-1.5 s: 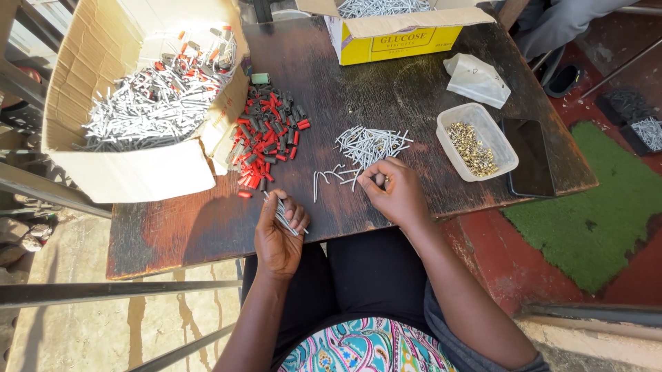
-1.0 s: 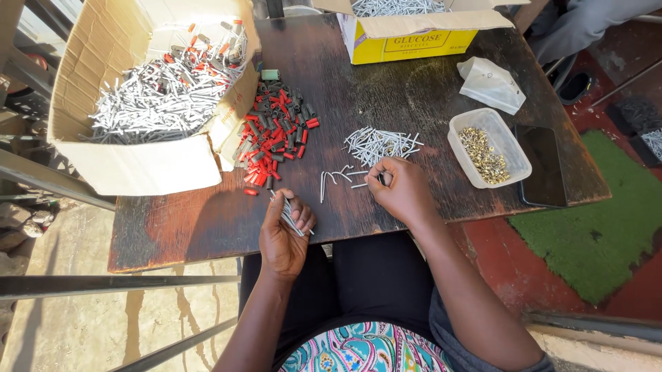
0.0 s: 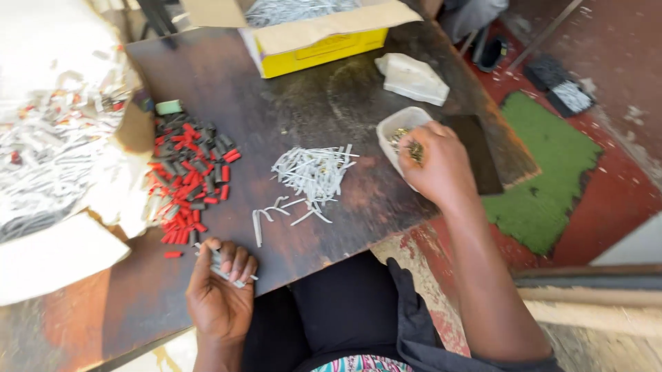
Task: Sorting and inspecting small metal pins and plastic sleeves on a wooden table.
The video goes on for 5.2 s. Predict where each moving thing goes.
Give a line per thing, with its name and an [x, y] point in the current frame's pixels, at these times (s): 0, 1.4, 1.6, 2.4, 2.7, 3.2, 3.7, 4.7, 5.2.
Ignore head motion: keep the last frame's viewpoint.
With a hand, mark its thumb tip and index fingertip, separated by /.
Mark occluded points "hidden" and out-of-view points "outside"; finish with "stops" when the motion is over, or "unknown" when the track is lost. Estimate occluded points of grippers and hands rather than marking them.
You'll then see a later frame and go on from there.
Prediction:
bundle of grey wire pieces: [224, 269] [221, 262] [222, 272] [292, 199] [297, 201] [292, 201] [296, 204] [292, 201] [281, 202]
left hand: [206, 246]/[217, 248] [201, 243]/[214, 245] [197, 245]/[212, 246] [304, 210]/[299, 203] [306, 210]/[298, 209] [303, 206]/[299, 205] [306, 208]/[305, 203] [308, 207]/[306, 204] [300, 203]/[301, 201]
right hand: [408, 152]/[405, 150] [262, 242]/[243, 221] [295, 212]/[274, 200] [327, 206]/[319, 197] [330, 200]/[325, 198] [346, 199]/[337, 193] [338, 203]/[334, 202] [326, 199]/[322, 197] [338, 190]/[338, 188]

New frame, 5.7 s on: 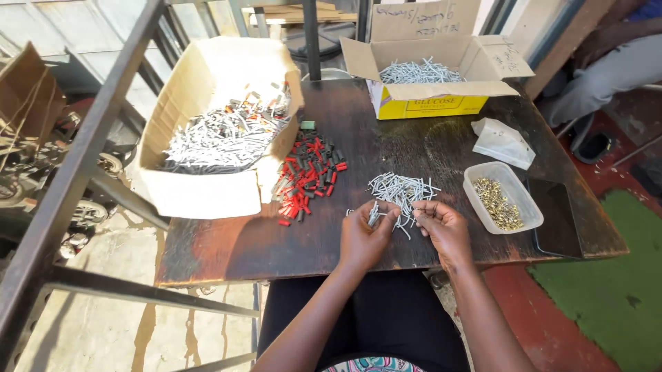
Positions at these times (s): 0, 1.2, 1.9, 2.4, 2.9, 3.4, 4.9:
grey wire piece with brass tip: hidden [407, 221] [397, 210] [396, 220] [394, 222] [398, 219] [393, 224]
right hand: [415, 213]/[415, 205] [407, 214]/[404, 207] [404, 212]/[401, 207] [409, 210]/[403, 204] [396, 218]/[402, 209] [400, 215]/[402, 202] [406, 213]/[399, 212]

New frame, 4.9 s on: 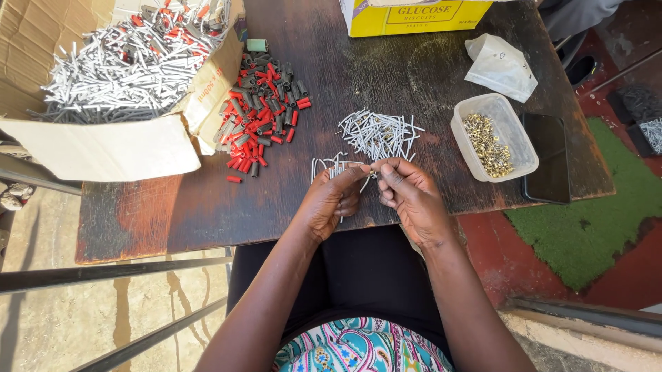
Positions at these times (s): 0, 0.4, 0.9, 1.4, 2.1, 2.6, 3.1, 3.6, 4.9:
bundle of grey wire pieces: [336, 173] [342, 176] [273, 173] hidden hidden hidden hidden hidden hidden
left hand: [369, 170]/[366, 172] [380, 177]/[374, 169] [265, 143]/[284, 163] [281, 156]/[306, 183] [291, 156]/[312, 184] [290, 153]/[309, 183] [289, 152]/[308, 183] [287, 152]/[308, 181] [290, 157]/[310, 186]
right hand: [382, 168]/[373, 167] [395, 166]/[374, 163] [559, 114]/[541, 106] [372, 150]/[370, 137] [380, 130]/[378, 125] [353, 152]/[349, 148] [347, 154]/[339, 147] [340, 155]/[334, 151] [401, 143]/[394, 132]

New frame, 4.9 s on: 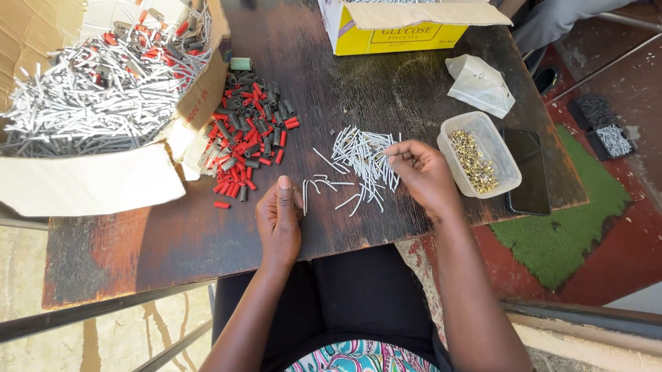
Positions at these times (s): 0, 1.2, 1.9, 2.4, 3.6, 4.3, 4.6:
left hand: [285, 179]/[305, 208] [334, 188]/[332, 185] [340, 189]/[333, 179] [335, 186]/[331, 178] [328, 191]/[334, 180] [318, 187]/[326, 182] [320, 186]/[326, 181]
right hand: [393, 160]/[386, 149] [342, 184]/[343, 164] [343, 181]/[343, 176] [362, 175]/[364, 174] [365, 166]/[360, 157] [363, 163]/[360, 159] [386, 146]/[386, 145]

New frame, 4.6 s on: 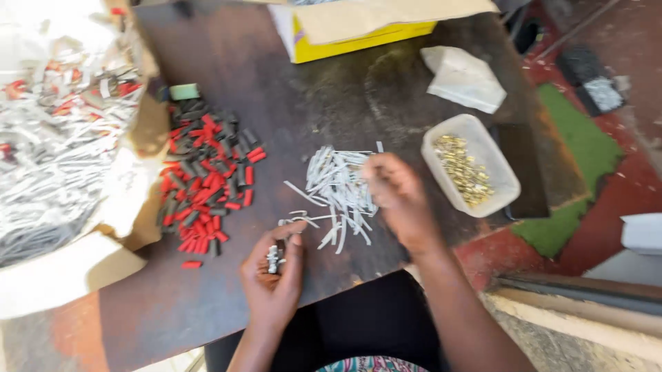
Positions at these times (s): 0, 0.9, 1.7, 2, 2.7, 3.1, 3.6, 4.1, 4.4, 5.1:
bundle of grey wire pieces: [274, 258] [252, 265] [245, 270] [246, 270] hidden hidden hidden hidden hidden hidden
small pile of grey wire pieces: [341, 183] [341, 183] [341, 183] [341, 183] [341, 183] [338, 183] [348, 183] [343, 185] [338, 189] [325, 210]
few small brass pins: hidden hidden [490, 177] [487, 163] hidden hidden hidden hidden hidden hidden
left hand: [295, 236]/[302, 226] [268, 247]/[278, 263] [228, 255]/[258, 277] [231, 253]/[257, 276] unknown
right hand: [365, 174]/[365, 171] [278, 226]/[298, 229] [570, 143]/[495, 124] [566, 138]/[482, 120] [436, 202]/[427, 195] [372, 171]/[355, 157] [363, 171]/[355, 154] [360, 169]/[352, 153] [359, 173]/[350, 155] [355, 175]/[355, 173]

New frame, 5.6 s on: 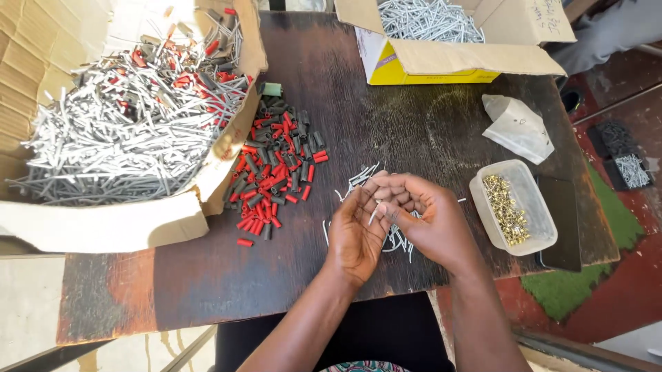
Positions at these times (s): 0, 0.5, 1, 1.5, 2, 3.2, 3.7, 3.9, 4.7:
short grey wire piece: [372, 215] [330, 215] hidden hidden hidden hidden hidden hidden hidden
left hand: [361, 184]/[384, 172] [305, 179]/[345, 160] [305, 192]/[348, 174] [338, 203]/[370, 188] [314, 208]/[326, 191] [416, 340]/[432, 341] [410, 310]/[411, 315] [391, 288]/[399, 300] [394, 258]/[403, 235]
right hand: [381, 205]/[373, 179] [428, 198]/[420, 180] [363, 223]/[364, 219] [407, 204]/[409, 197] [431, 223]/[425, 210] [418, 208]/[414, 198] [422, 207]/[421, 198] [427, 207]/[427, 197] [432, 200]/[429, 190]

